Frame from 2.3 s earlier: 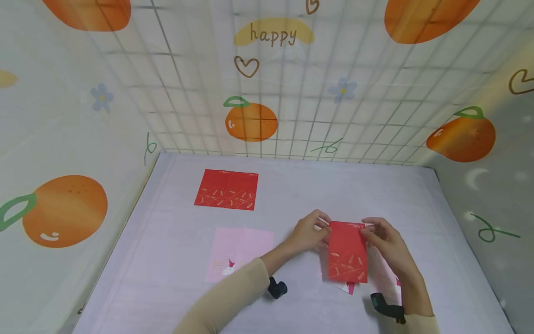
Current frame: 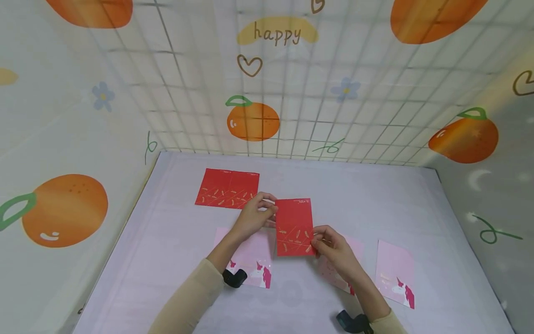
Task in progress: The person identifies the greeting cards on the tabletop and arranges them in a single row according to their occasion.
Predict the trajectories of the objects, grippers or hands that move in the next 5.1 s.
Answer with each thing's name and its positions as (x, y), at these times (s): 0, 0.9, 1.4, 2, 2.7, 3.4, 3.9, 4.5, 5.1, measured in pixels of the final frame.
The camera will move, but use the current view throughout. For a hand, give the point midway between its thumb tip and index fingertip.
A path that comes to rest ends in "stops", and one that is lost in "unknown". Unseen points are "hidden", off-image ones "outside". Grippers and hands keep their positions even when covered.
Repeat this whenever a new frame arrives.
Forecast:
red greeting card with gold pattern: (295, 227) (284, 199) (277, 190) (272, 190) stops
left hand: (275, 204) (247, 211) (243, 215) (242, 216) (244, 217) (244, 217) (241, 217) (239, 221) (228, 221)
right hand: (309, 236) (297, 208) (288, 197) (283, 195) (281, 196) (282, 198) (291, 199) (297, 211) (293, 216)

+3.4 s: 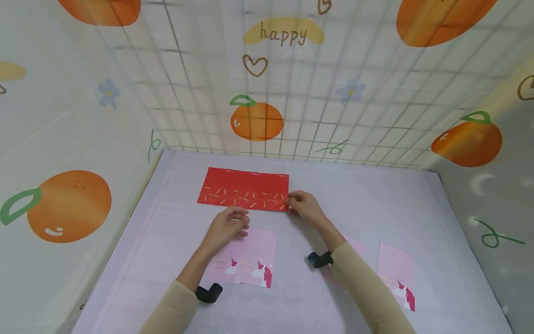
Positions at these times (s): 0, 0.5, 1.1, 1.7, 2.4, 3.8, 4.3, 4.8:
left hand: (247, 216) (244, 216) (242, 220) (231, 220) (234, 223) (246, 234) stops
right hand: (284, 198) (294, 199) (300, 212) (295, 216) (284, 223) (272, 238) stops

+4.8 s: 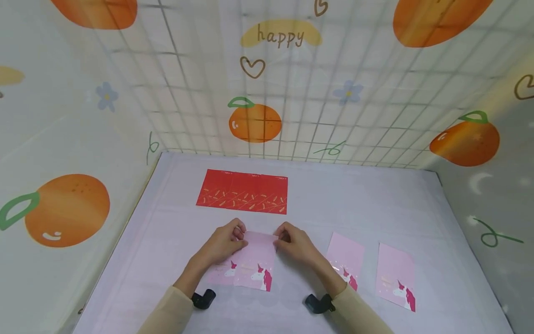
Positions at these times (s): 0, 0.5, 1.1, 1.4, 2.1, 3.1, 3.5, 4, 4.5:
pink unicorn greeting card: (256, 261) (256, 259) (262, 253) (268, 246) (272, 241) (264, 227) (264, 226) (267, 224) (281, 212)
left hand: (245, 238) (246, 238) (248, 244) (250, 250) (252, 252) (247, 242) stops
right hand: (273, 239) (274, 237) (280, 231) (285, 223) (289, 217) (278, 237) (278, 238) (281, 236) (296, 224)

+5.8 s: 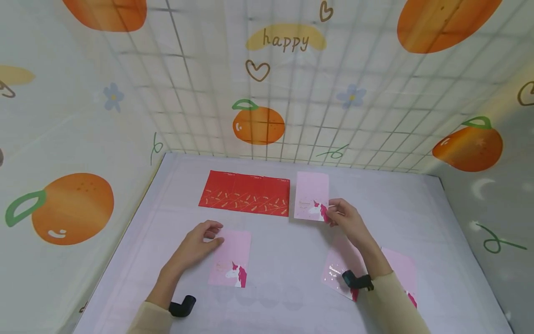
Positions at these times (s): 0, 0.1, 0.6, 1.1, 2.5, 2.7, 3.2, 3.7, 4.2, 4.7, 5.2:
right hand: (324, 208) (324, 207) (323, 206) (322, 208) (321, 207) (321, 208) (321, 208) (320, 208) (319, 208) (313, 210) (305, 215)

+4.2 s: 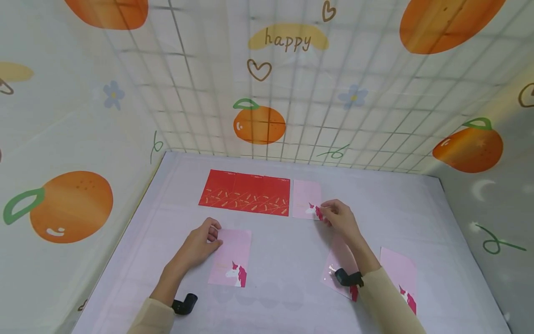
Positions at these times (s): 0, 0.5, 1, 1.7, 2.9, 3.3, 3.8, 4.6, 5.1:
pink unicorn greeting card: (230, 257) (230, 257) (230, 257) (231, 257) (238, 246) (242, 243) (243, 243) (245, 242) (256, 237)
left hand: (220, 235) (220, 235) (219, 235) (219, 234) (219, 224) (222, 223) stops
right hand: (319, 208) (314, 210) (305, 215) (293, 224) (269, 245) (264, 249) (261, 251) (262, 251) (272, 246)

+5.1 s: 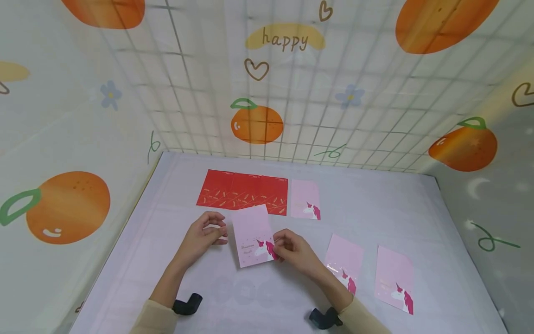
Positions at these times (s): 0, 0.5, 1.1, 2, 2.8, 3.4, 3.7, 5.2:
pink unicorn greeting card: (254, 237) (272, 229) (296, 219) (334, 199) stops
left hand: (224, 223) (225, 224) (230, 227) (235, 230) (236, 230) unknown
right hand: (270, 245) (287, 238) (311, 230) (347, 210) (348, 208) (349, 208) (348, 208) (361, 222)

